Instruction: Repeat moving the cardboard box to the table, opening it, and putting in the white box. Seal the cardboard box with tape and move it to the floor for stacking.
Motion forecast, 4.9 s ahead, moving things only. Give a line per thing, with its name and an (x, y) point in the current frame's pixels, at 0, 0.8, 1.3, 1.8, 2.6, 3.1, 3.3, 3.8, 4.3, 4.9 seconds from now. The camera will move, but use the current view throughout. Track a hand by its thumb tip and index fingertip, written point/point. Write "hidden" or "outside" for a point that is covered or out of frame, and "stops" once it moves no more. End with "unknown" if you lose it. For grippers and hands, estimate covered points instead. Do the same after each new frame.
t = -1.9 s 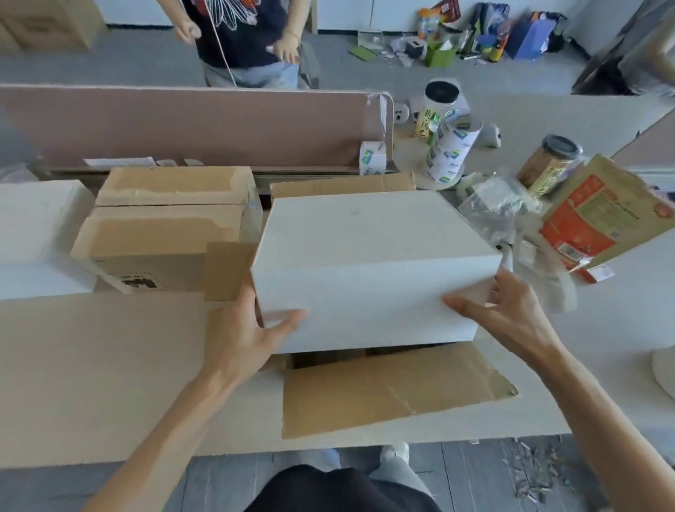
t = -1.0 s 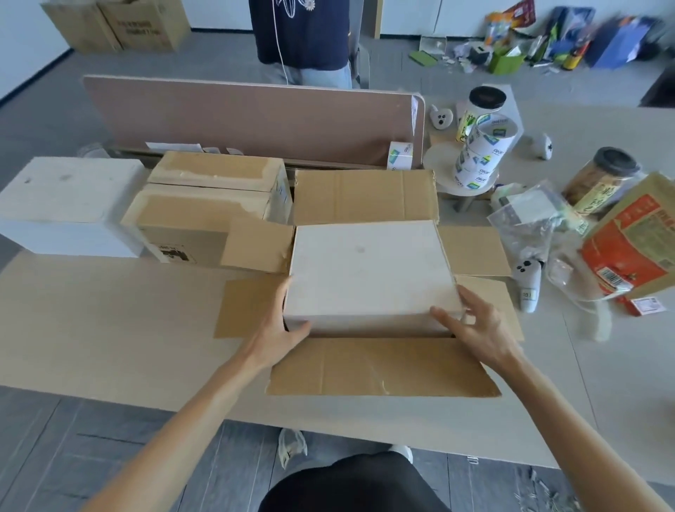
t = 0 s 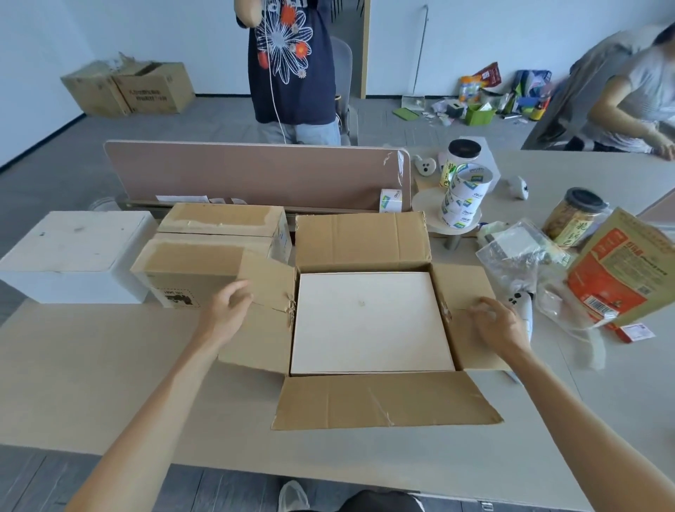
brown cardboard box: (371, 322) (388, 338) (388, 337) (388, 323) (365, 303) (369, 320) (370, 324) (373, 329) (370, 327) (368, 320)
left hand: (252, 293)/(255, 280) (361, 411)/(356, 369) (360, 426)/(353, 394) (341, 332)/(344, 318) (303, 247)/(298, 238) (284, 242)/(303, 251) (313, 274)/(316, 280) (335, 316)/(334, 302) (339, 300)/(336, 284) (353, 266)/(360, 266)
right hand: (469, 309)/(478, 300) (401, 332)/(393, 291) (400, 387)/(379, 338) (395, 339)/(385, 319) (409, 246)/(427, 233) (440, 237)/(428, 250) (406, 275)/(407, 271) (402, 304)/(402, 285) (403, 308)/(404, 290) (396, 283)/(401, 279)

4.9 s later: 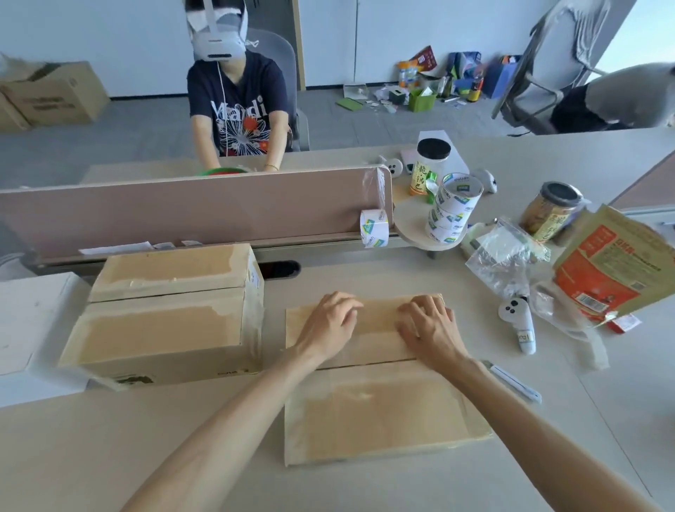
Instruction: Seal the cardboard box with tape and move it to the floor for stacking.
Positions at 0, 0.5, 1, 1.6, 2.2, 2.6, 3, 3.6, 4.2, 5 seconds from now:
roll of clear packing tape: (373, 228) (373, 228) (381, 233) (388, 233) (413, 218) (391, 267) (351, 345) (347, 355) stops
left hand: (350, 312)/(356, 309) (356, 250)/(353, 237) (347, 229)/(358, 223) (369, 165)/(368, 170) (412, 148)/(410, 147) (354, 217)/(339, 209) (269, 312)/(261, 309) (254, 366)/(257, 368) (259, 365)/(264, 369) (263, 369)/(266, 374)
right hand: (401, 322)/(403, 315) (392, 249)/(393, 241) (379, 206)/(378, 210) (390, 204)/(387, 213) (418, 192)/(414, 199) (382, 236)/(381, 237) (323, 314)/(321, 309) (318, 336)/(333, 336) (327, 344)/(340, 343) (323, 344)/(333, 343)

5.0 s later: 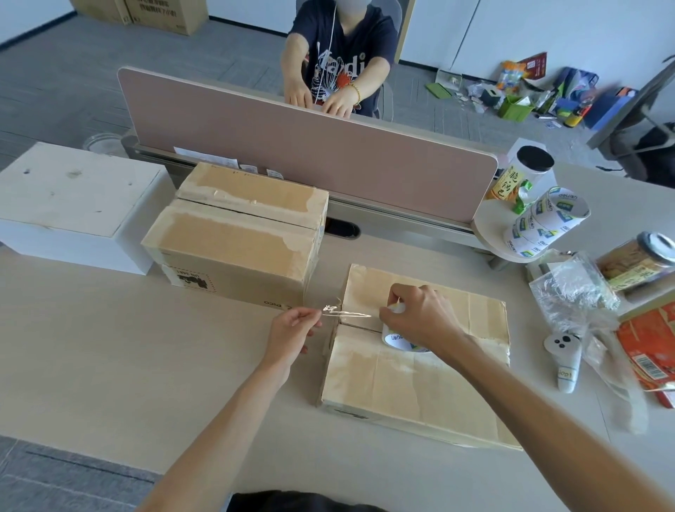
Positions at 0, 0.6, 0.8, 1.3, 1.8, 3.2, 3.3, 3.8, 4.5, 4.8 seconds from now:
roll of clear packing tape: (404, 330) (403, 331) (403, 331) (403, 330) (405, 331) (388, 310) (390, 312) (400, 327) stops
left hand: (319, 311)/(319, 316) (316, 316)/(319, 321) (318, 321)/(324, 324) (326, 329)/(333, 329) (316, 317)/(319, 322) (344, 338)/(316, 312) (343, 338)/(316, 311) (310, 305)/(310, 319) (309, 309)/(311, 317) (311, 319)/(316, 329)
right hand: (386, 307)/(396, 310) (381, 307)/(392, 309) (381, 307)/(392, 310) (383, 308)/(394, 310) (384, 307)/(390, 306) (364, 281)/(387, 282) (367, 284)/(389, 287) (377, 305)/(395, 308) stops

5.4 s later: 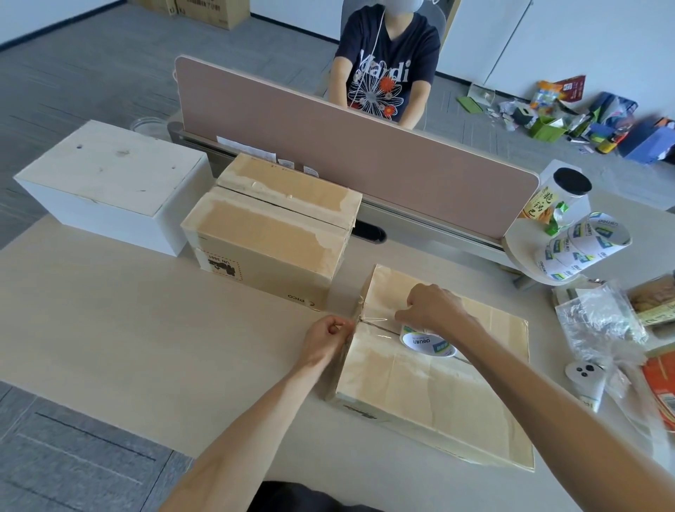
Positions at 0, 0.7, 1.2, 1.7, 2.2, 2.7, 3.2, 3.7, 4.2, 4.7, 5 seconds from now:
roll of clear packing tape: (428, 337) (428, 339) (429, 341) (436, 335) (480, 352) (485, 353) (509, 364) (588, 391) (584, 406) (579, 407) (571, 407)
left hand: (352, 322)/(348, 326) (376, 338)/(369, 305) (372, 339)/(373, 328) (383, 331)/(390, 293) (384, 336)/(392, 295) (411, 357)/(403, 299) (418, 353)/(410, 299) (432, 356)/(421, 298) (434, 357)/(421, 301) (436, 357)/(421, 299) (435, 355)/(432, 310)
right hand: (408, 314)/(418, 315) (406, 314)/(419, 314) (407, 314)/(417, 313) (431, 310)/(467, 328) (458, 322)/(490, 342) (464, 324)/(503, 342) (475, 329)/(507, 347) (559, 355)/(595, 378) (556, 383)/(593, 400) (550, 383)/(591, 403) (544, 387)/(588, 402)

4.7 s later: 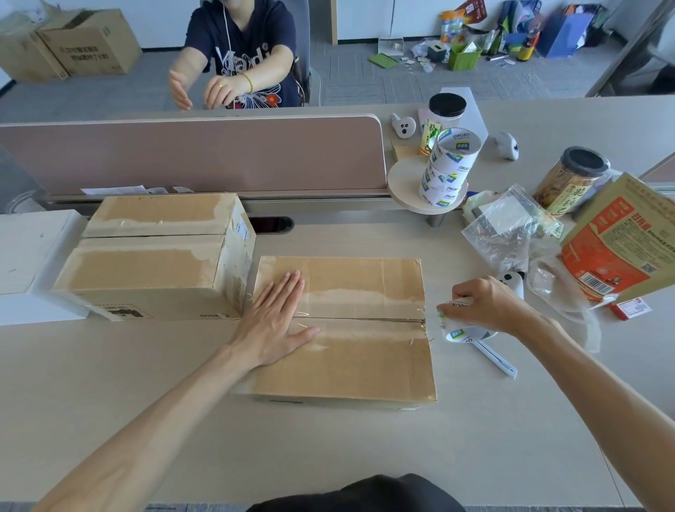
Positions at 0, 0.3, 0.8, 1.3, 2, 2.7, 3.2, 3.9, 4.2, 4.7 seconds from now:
roll of clear packing tape: (466, 322) (463, 325) (467, 328) (481, 328) (465, 329) (510, 333) (499, 344) stops
utility knife: (494, 357) (494, 357) (494, 357) (494, 357) (494, 357) (494, 357) (490, 350) (485, 341) (489, 336) (489, 351)
left hand: (317, 326)/(299, 276) (316, 324)/(313, 282) (372, 310)/(382, 281) (427, 315)/(418, 280) (262, 309)/(291, 283) (441, 320)/(421, 274) (441, 324)/(413, 276) (425, 333)/(404, 274) (423, 315)/(404, 277) (438, 328)/(408, 274)
right hand: (443, 309)/(476, 314) (440, 314)/(475, 314) (440, 314)/(471, 319) (446, 312)/(478, 318) (445, 313)/(477, 319) (463, 317)/(485, 331) (444, 327)/(452, 337) (477, 332)/(483, 326) (481, 336)/(485, 334) (458, 325)/(461, 333)

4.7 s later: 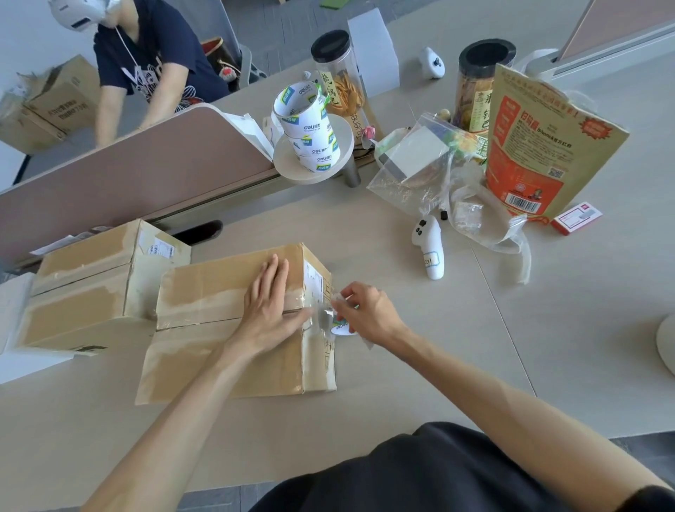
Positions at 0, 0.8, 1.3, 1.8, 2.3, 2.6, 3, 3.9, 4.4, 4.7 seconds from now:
roll of clear packing tape: (343, 321) (343, 321) (343, 321) (343, 321) (343, 321) (343, 321) (342, 313) (364, 317) (323, 330) (210, 342)
utility knife: (353, 322) (334, 327) (332, 328) (336, 354) (398, 294) (397, 295) (425, 305) stops
left hand: (309, 308)/(283, 258) (284, 286)/(283, 263) (285, 286)/(284, 262) (285, 287)/(284, 263) (286, 287)/(283, 263) (286, 287)/(283, 263) (285, 287)/(284, 262) (307, 302)/(284, 265) (286, 274)/(287, 267) (248, 288)/(265, 285)
right hand: (335, 298)/(342, 305) (325, 304)/(325, 314) (322, 307)/(325, 318) (325, 336)/(329, 345) (395, 297)/(391, 289) (393, 296)/(394, 285) (326, 305)/(329, 300) (356, 295)/(356, 295) (340, 286)/(340, 288) (278, 279)/(278, 281)

